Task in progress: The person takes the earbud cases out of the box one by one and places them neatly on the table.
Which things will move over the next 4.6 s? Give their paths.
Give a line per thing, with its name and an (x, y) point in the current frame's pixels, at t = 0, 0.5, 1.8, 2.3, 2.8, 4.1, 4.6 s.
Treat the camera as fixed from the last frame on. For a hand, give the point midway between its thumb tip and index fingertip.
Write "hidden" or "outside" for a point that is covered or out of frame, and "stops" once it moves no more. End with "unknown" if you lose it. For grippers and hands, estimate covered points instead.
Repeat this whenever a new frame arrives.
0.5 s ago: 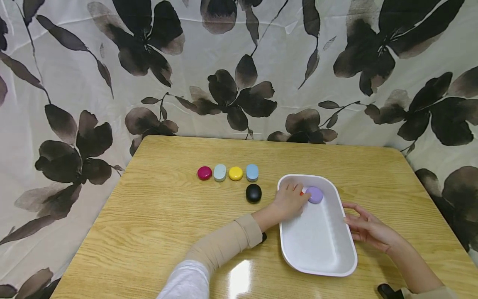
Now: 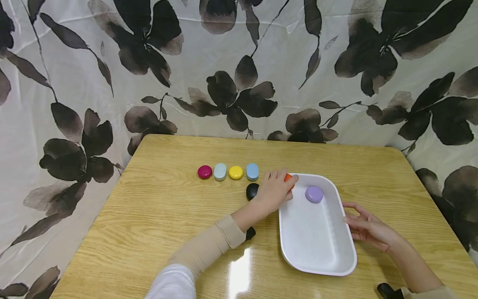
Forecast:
orange earbud case: (288, 180) (246, 182) hidden (236, 192) stops
left hand: (300, 186) (259, 185) (255, 192) (303, 193) (323, 200) (329, 206) (327, 196)

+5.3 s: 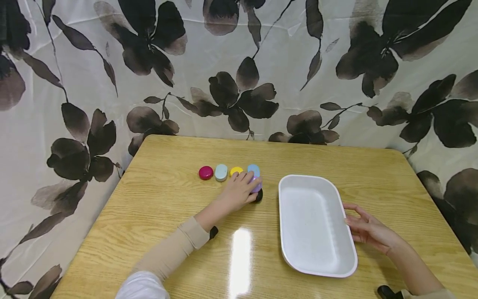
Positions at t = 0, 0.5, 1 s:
purple earbud case: (255, 185) (229, 183) (222, 188)
left hand: (266, 187) (239, 184) (232, 187)

